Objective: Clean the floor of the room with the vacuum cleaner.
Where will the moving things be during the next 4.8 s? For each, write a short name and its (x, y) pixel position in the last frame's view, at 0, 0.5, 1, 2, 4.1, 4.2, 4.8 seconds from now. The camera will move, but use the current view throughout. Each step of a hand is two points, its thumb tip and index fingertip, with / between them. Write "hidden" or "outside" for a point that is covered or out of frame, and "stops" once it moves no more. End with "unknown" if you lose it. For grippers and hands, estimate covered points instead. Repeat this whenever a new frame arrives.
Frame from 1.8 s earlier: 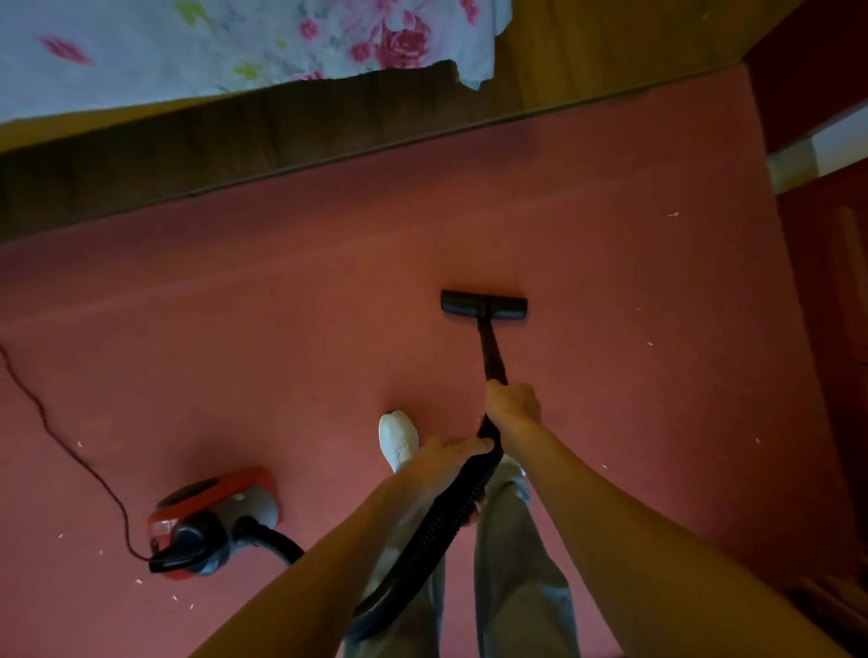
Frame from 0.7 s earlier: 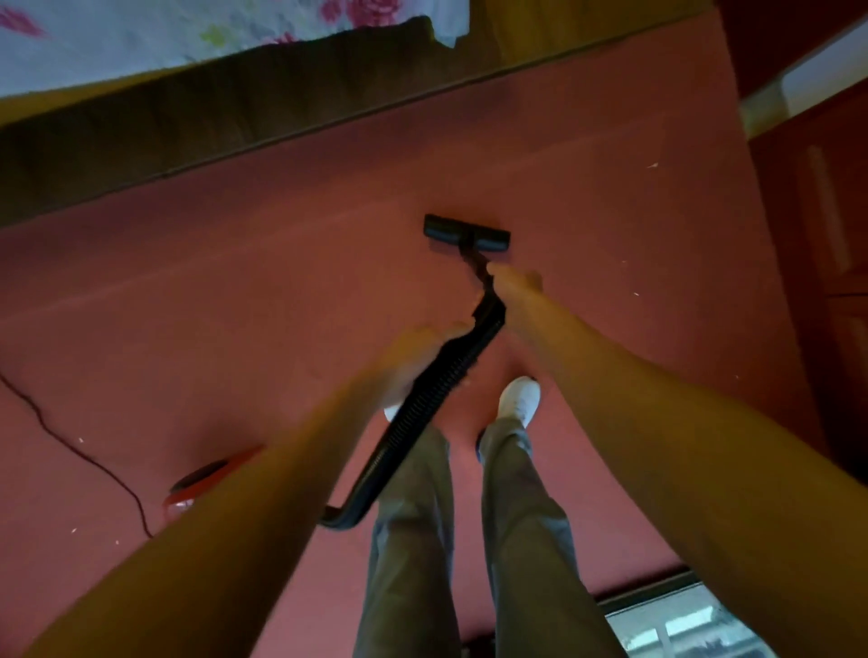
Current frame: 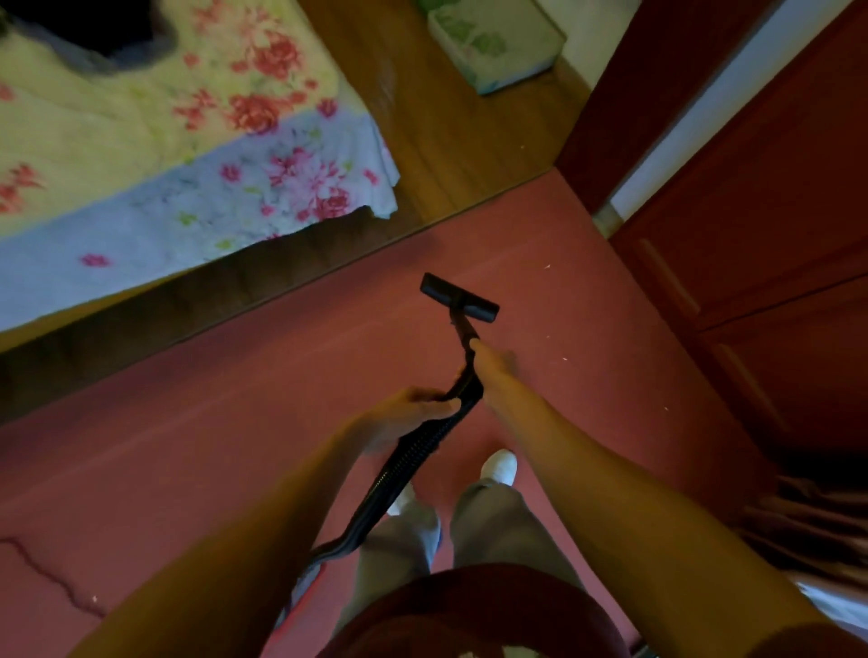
black vacuum wand with floor nozzle and hose: (468, 342) (555, 286) (618, 191) (608, 169) hidden hidden (604, 214)
red and black vacuum canister: (298, 594) (373, 510) (445, 401) hidden (385, 450) stops
left hand: (463, 405)/(456, 417) (549, 331)/(537, 350) (618, 231)/(602, 250) (631, 167)/(611, 199) unknown
right hand: (471, 344)/(462, 361) (547, 287)/(542, 304) (610, 198)/(610, 215) (593, 192)/(582, 216) unknown

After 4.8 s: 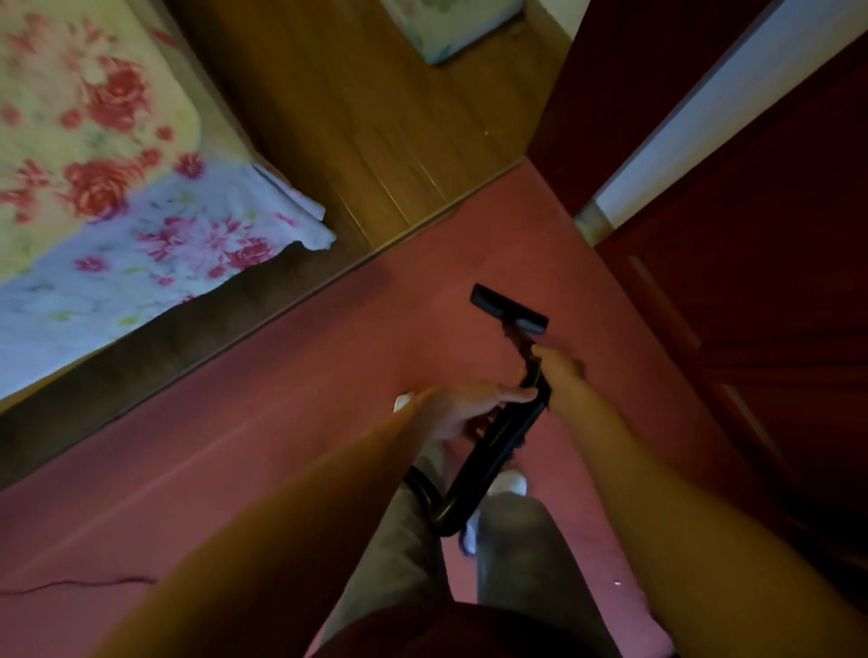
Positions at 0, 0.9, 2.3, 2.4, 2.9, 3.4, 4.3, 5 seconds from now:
black vacuum wand with floor nozzle and hose: (529, 357) (597, 648) outside outside (523, 657) (589, 588) (574, 538) (554, 514)
left hand: (541, 398)/(527, 425) outside outside outside outside (598, 645)/outside (581, 605)/(586, 619) (562, 574)/(572, 591)
right hand: (531, 348)/(521, 360) (591, 643)/(596, 641) (468, 652)/outside outside (521, 629)/(513, 627) (575, 575)/(573, 583) (561, 538)/(557, 537) (545, 513)/(542, 513)

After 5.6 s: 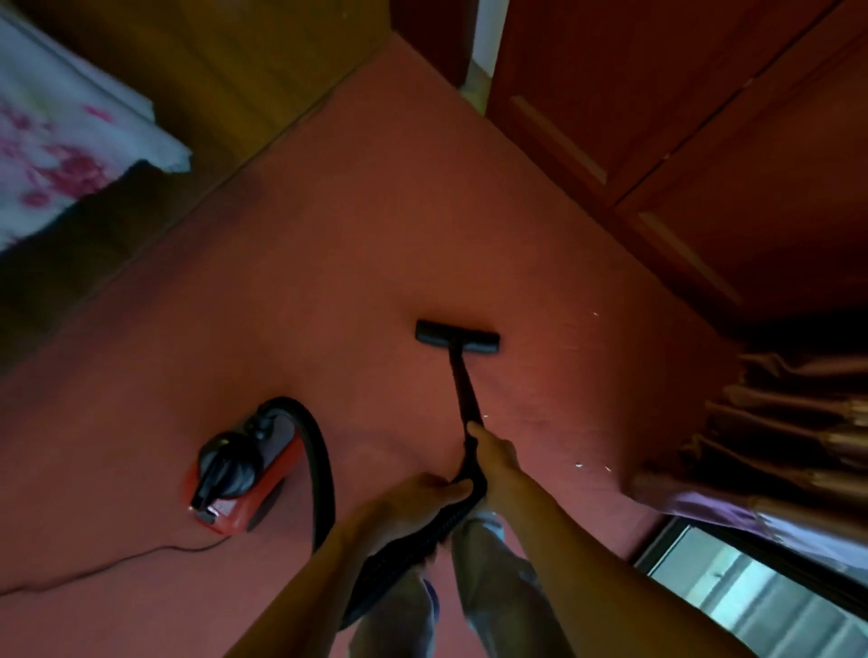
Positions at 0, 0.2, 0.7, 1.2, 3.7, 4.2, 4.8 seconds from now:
black vacuum wand with floor nozzle and hose: (471, 414) (490, 373) (482, 248) (510, 220) (533, 295) (569, 287) (586, 280)
left hand: (476, 482)/(463, 513) (495, 472)/(471, 473) (481, 293)/(433, 310) (493, 246)/(475, 264) unknown
right hand: (459, 426)/(458, 447) (480, 380)/(474, 400) (482, 268)/(473, 273) (501, 234)/(491, 243) (536, 287)/(522, 290) (565, 289)/(551, 294) (575, 287)/(563, 290)

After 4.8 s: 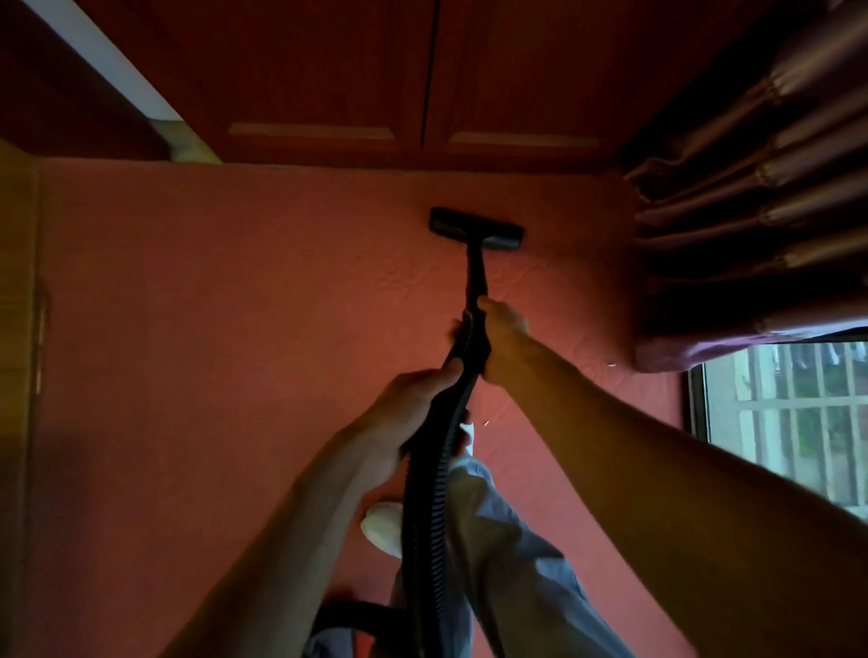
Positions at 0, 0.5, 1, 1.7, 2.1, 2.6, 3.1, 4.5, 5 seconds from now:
black vacuum wand with floor nozzle and hose: (476, 298) (479, 396) (511, 535) outside outside outside outside outside (677, 640)
left hand: (471, 355)/(469, 390) (470, 478)/(485, 523) (518, 635)/outside outside outside outside outside outside outside
right hand: (469, 305)/(461, 317) (482, 404)/(473, 404) (509, 535)/(511, 528) outside outside outside outside outside (660, 638)/(639, 619)

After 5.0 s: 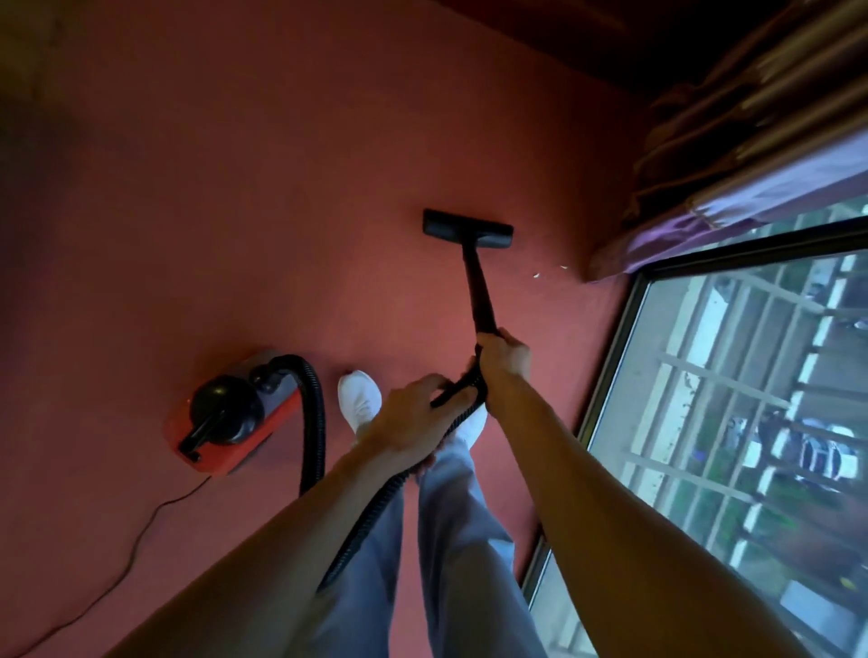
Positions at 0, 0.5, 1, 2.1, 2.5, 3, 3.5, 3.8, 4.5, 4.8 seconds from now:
black vacuum wand with floor nozzle and hose: (484, 320) (548, 352) (579, 342) (607, 267) (608, 248) (654, 158) (680, 95) (676, 146) (646, 321) (611, 406)
left hand: (478, 381)/(462, 404) (528, 402)/(508, 430) (575, 375)/(561, 394) (612, 310)/(585, 334) (620, 285)/(581, 319) (647, 193)/(632, 216) (672, 128)/(663, 154) (682, 180)/(666, 208) (658, 365)/(631, 399) (616, 458)/(585, 498)
right hand: (477, 345)/(469, 338) (531, 367)/(521, 367) (556, 356)/(552, 362) (578, 280)/(573, 290) (583, 273)/(571, 272) (640, 180)/(622, 192) (669, 116)/(665, 131) (659, 164)/(657, 175) (623, 338)/(616, 340) (588, 422)/(578, 413)

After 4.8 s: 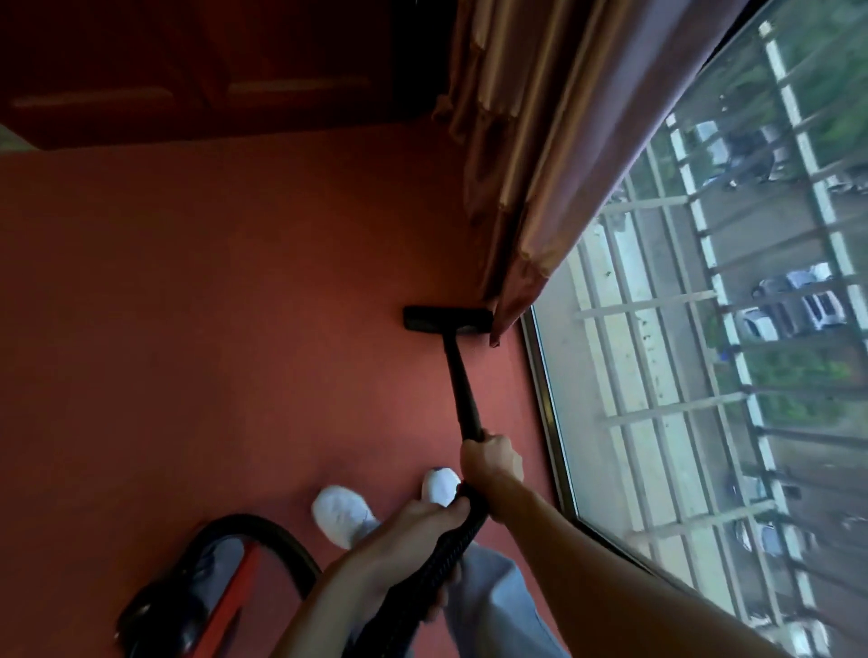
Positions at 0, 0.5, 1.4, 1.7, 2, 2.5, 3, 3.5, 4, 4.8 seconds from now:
black vacuum wand with floor nozzle and hose: (471, 426) (442, 563) (448, 570) (434, 580) (468, 592) outside outside outside outside outside
red and black vacuum canister: (186, 604) (186, 604) (186, 604) (186, 604) (186, 604) outside outside outside outside outside
left hand: (472, 492)/(464, 554) outside outside outside outside unknown
right hand: (471, 450)/(468, 441) (442, 580)/(431, 575) (447, 567)/(439, 565) (423, 581)/(422, 575) (449, 587)/(450, 596) outside outside outside outside outside

